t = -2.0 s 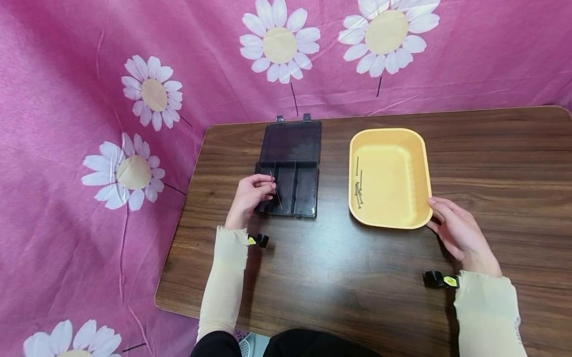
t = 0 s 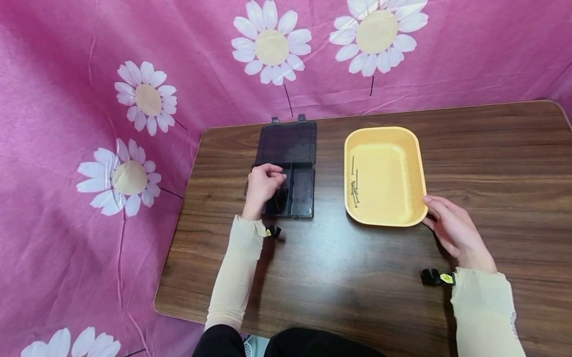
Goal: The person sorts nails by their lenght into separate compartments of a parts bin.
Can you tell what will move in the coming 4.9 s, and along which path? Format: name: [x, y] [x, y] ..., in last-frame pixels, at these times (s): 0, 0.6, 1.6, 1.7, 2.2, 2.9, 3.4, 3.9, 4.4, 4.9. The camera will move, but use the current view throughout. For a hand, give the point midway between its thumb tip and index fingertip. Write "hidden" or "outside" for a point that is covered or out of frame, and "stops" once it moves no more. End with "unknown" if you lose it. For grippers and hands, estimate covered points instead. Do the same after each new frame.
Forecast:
long steel nail: [357, 178] [357, 178] hidden hidden hidden hidden [384, 185] [386, 189] [391, 190] [396, 186]
left hand: [289, 173] [330, 157] [375, 172] [375, 174] [378, 177] [384, 178] [384, 186] [386, 191] [393, 195] [400, 194]

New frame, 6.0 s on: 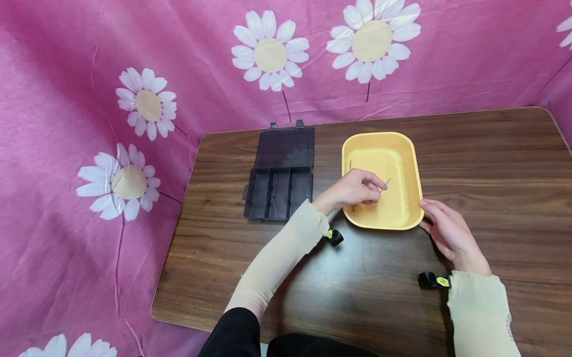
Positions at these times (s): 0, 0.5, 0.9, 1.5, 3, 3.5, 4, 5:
long steel nail: [385, 184] [374, 185] [359, 188] [326, 197] [277, 186] [280, 182] [282, 182] hidden
left hand: [389, 194] [380, 196] [367, 198] [334, 200] [282, 186] [286, 184] [289, 185] [288, 179]

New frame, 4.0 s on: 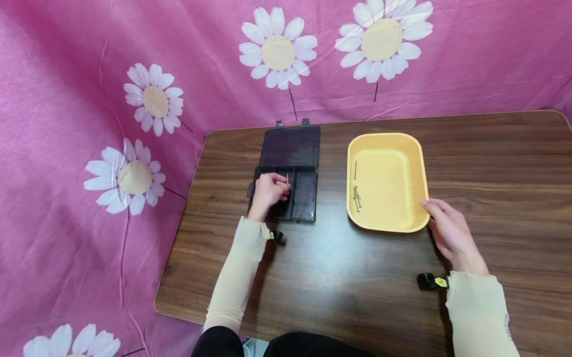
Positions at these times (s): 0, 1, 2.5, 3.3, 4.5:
long steel nail: [355, 170] [355, 170] hidden hidden [395, 192]
left hand: [294, 184] [293, 178] [385, 175] [385, 178] [391, 199]

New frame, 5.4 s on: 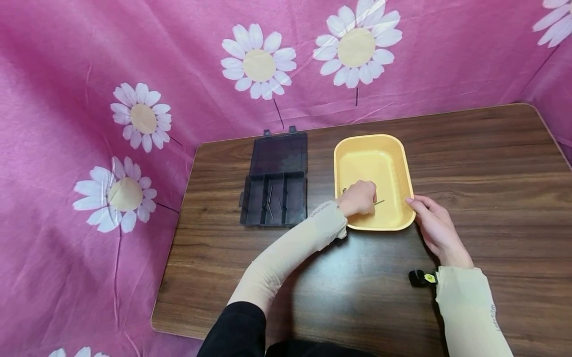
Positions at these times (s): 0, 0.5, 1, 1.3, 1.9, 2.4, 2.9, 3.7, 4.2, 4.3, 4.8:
long steel nail: [378, 203] [378, 203] [383, 201] [384, 191] [376, 187] [365, 187] [329, 190] [267, 186] [265, 187] [267, 187] [271, 188]
left hand: [378, 207] [381, 210] [392, 207] [390, 202] [384, 198] [374, 199] [338, 198] [275, 191] stops

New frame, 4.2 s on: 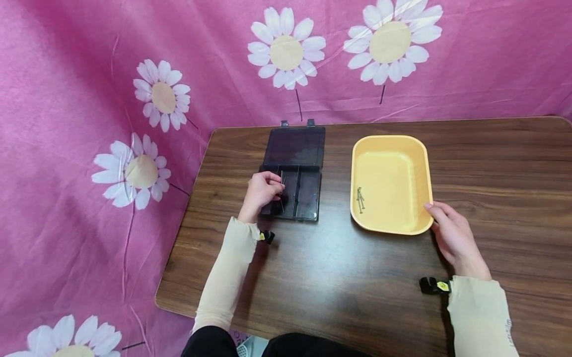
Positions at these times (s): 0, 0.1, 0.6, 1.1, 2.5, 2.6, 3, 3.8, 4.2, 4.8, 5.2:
left hand: [287, 184] [287, 184] [289, 184] [291, 185] [332, 177] [340, 177] [368, 182] [382, 195] [383, 195] [377, 202] [378, 201]

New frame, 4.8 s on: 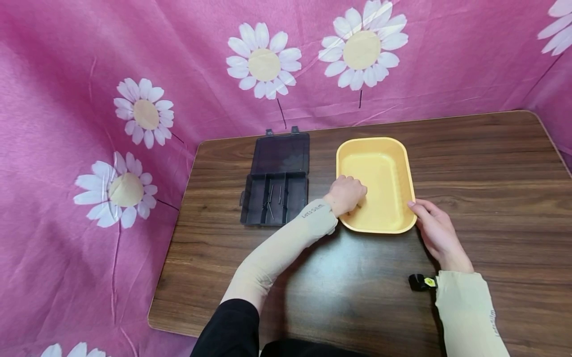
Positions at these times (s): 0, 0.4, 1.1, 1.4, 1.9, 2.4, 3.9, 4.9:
short steel nail: hidden hidden [367, 199] [367, 197] [366, 192] [354, 185] [306, 186] [293, 184]
left hand: [361, 202] [362, 202] [373, 197] [374, 195] [374, 192] [362, 186] [313, 189] [300, 183]

